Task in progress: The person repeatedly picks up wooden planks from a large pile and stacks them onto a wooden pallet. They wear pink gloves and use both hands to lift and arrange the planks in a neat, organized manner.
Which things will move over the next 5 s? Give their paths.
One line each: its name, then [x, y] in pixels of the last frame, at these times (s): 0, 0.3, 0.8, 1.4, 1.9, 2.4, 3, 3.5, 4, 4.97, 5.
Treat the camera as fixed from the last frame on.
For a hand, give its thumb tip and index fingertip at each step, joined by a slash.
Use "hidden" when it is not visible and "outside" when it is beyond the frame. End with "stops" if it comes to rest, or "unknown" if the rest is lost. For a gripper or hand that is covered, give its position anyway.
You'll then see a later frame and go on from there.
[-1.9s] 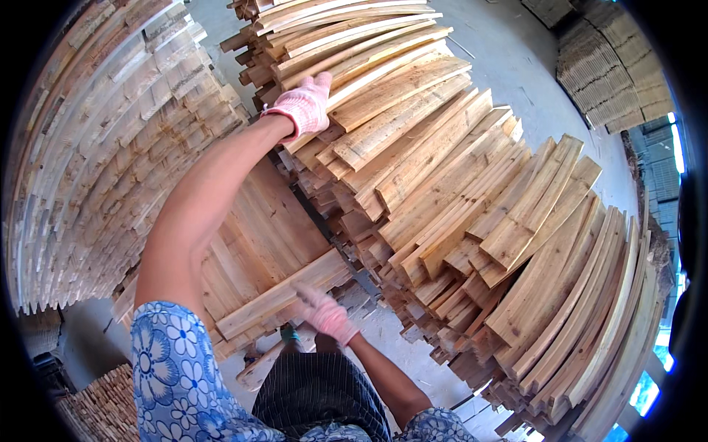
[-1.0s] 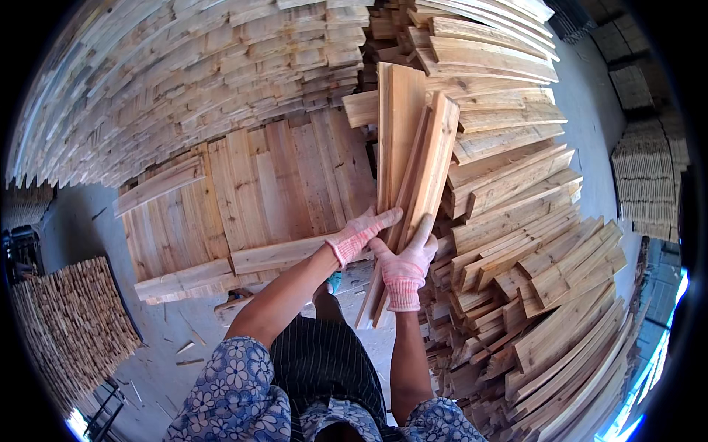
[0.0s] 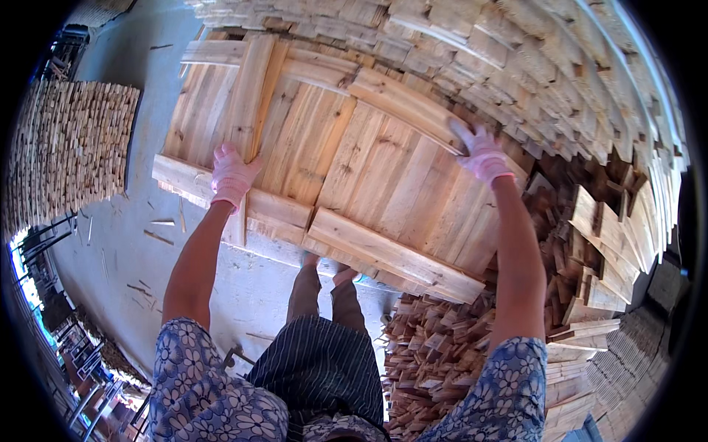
wooden spacer plank: [426, 119] [438, 128] [461, 132] stops
large bunch of wooden planks: hidden hidden [602, 231] [606, 242] [608, 242] [615, 247] [569, 314] [549, 322] [568, 307] [533, 320] [531, 322]
left hand: [253, 162]/[227, 142] [250, 168]/[224, 132] [299, 308]/[312, 273] [398, 214]/[391, 175] [620, 233]/[631, 189] [616, 227]/[625, 188] [539, 295]/[532, 259] [559, 289]/[546, 282] [560, 280]/[551, 286] [496, 306]/[483, 300] [496, 310]/[483, 301]
right hand: [456, 158]/[449, 124] [470, 169]/[462, 133] [446, 200]/[451, 177] [584, 204]/[571, 213] [589, 206]/[579, 203] [586, 209]/[571, 212] [503, 373]/[507, 347] [547, 356]/[530, 350] [555, 333]/[563, 325] [516, 361]/[505, 336] [513, 361]/[502, 335]

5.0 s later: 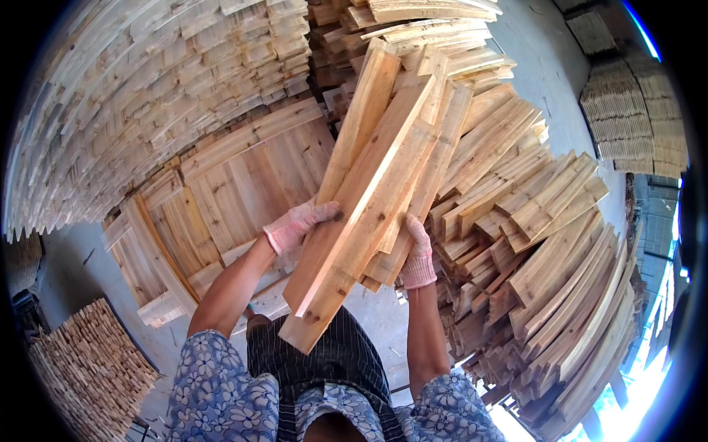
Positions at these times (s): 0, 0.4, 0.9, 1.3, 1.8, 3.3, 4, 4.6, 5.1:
large bunch of wooden planks: [381, 182] [293, 232] [257, 216] [237, 229] [226, 234] [253, 218] [248, 201] [272, 204] [206, 223]
left hand: [331, 206]/[342, 208] [256, 277]/[266, 267] [231, 270]/[218, 261] [177, 330]/[163, 323] [158, 289]/[135, 282] [259, 247]/[241, 226] [241, 242]/[217, 222] [179, 253]/[157, 239] [134, 283]/[130, 289]
right hand: [411, 219]/[398, 211] [318, 272]/[324, 247] [290, 226]/[313, 203] [242, 280]/[260, 247] [192, 233]/[207, 207] [268, 227]/[297, 205] [244, 176]/[272, 146] [259, 191]/[269, 154] [194, 217]/[201, 183]

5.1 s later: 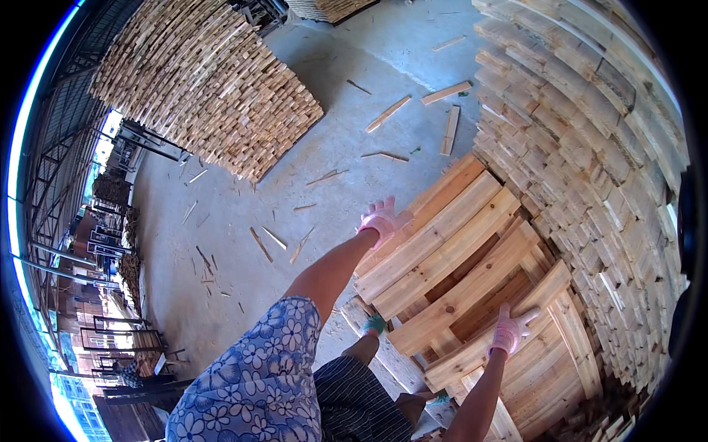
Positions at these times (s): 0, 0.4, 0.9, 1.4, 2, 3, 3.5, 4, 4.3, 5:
large bunch of wooden planks: [503, 323] [479, 296] [516, 327] [490, 325] [493, 297] stops
bunch of wooden planks: hidden hidden hidden hidden hidden hidden hidden hidden outside [519, 342]
left hand: [415, 220]/[398, 204] [415, 227]/[400, 215] [445, 182]/[432, 176] [448, 185]/[441, 179] [453, 268]/[469, 249] unknown
right hand: [511, 311]/[545, 313] [486, 277]/[520, 283] [527, 304]/[548, 306] [513, 297]/[533, 297] [450, 366]/[465, 359] unknown

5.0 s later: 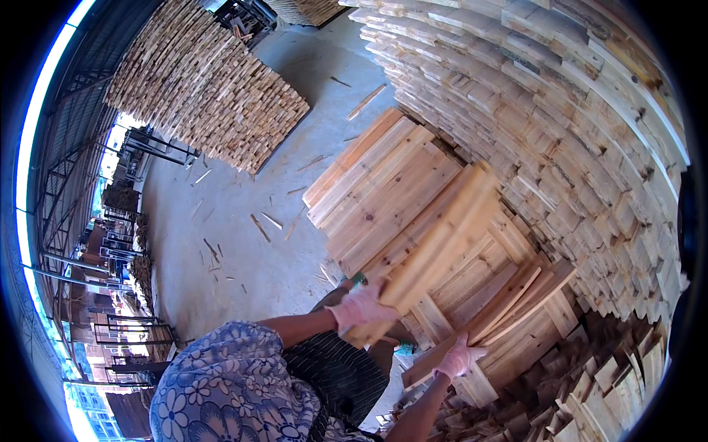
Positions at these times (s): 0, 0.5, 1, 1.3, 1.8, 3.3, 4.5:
bunch of wooden planks: [437, 249] [375, 182] [362, 188] [362, 181] [349, 175] [450, 252] [423, 238]
left hand: [396, 315]/[384, 284] [360, 239]/[350, 218] [359, 237]/[352, 216] [360, 238]/[355, 216] [352, 230]/[353, 214] [403, 274]/[410, 247] [335, 179]/[333, 164]
right hand: [466, 336]/[488, 351] [470, 336]/[505, 348] [445, 312]/[484, 312] [407, 240]/[439, 237] [370, 198]/[403, 190] [474, 266]/[494, 269] [461, 216]/[476, 209]

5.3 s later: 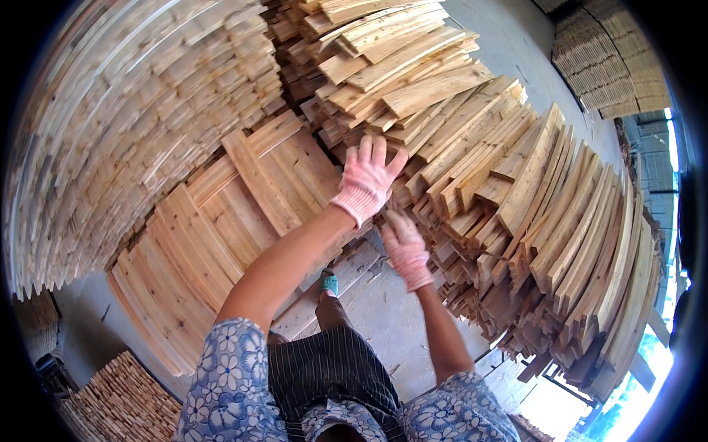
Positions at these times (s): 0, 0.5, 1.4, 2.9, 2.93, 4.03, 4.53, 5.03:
single wooden plank: [263, 186] [263, 186] [263, 186] [263, 186] [263, 186] [263, 186] [263, 186] [277, 184]
small bunch of wooden planks: [415, 77] [436, 98] [363, 220] [250, 232] [249, 232] [260, 231] [256, 235] [253, 237]
left hand: [386, 186]/[397, 150] [403, 123]/[412, 94] [352, 233]/[350, 218] [255, 247]/[237, 246] [255, 248]/[238, 247] [223, 262]/[203, 254] [241, 252]/[226, 234] [232, 260]/[214, 245]
right hand: [385, 233]/[388, 217] [368, 267]/[367, 255] [384, 252]/[367, 244] [263, 238]/[261, 199] [263, 237]/[260, 198] [263, 241]/[276, 200] [260, 243]/[271, 201] [284, 199]/[290, 167]

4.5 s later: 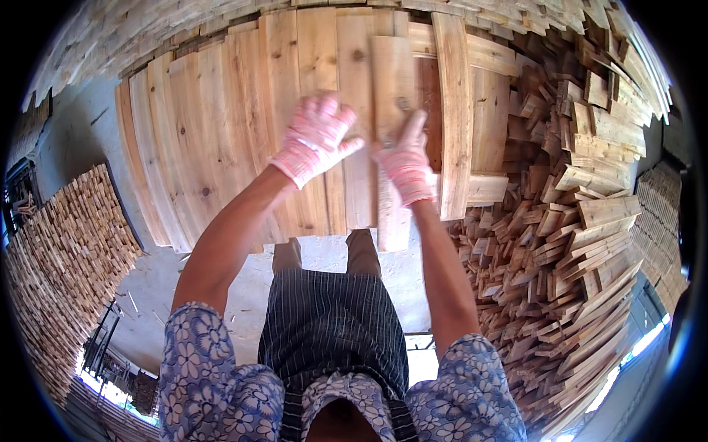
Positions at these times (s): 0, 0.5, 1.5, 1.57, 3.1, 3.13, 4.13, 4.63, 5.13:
bunch of thin wooden planks: hidden hidden [608, 122] [610, 126] [309, 184] [303, 184] [262, 156] [252, 162] [269, 158]
wide wooden plank: hidden hidden hidden hidden hidden hidden [604, 121] [607, 122] [597, 207]
left hand: [354, 144]/[345, 109] [323, 140]/[306, 106] [306, 145]/[287, 108] [307, 145]/[287, 108] [299, 202]/[300, 181] [297, 203]/[298, 183] [285, 164]/[230, 160] [273, 142]/[217, 126] [286, 140]/[236, 122]
right hand: [376, 145]/[425, 111] [437, 119]/[467, 93] [586, 107]/[599, 149] [592, 110]/[598, 153] [326, 277]/[357, 221] [325, 276]/[352, 220] [430, 136]/[449, 124] [556, 87]/[544, 89] [509, 235]/[504, 231]

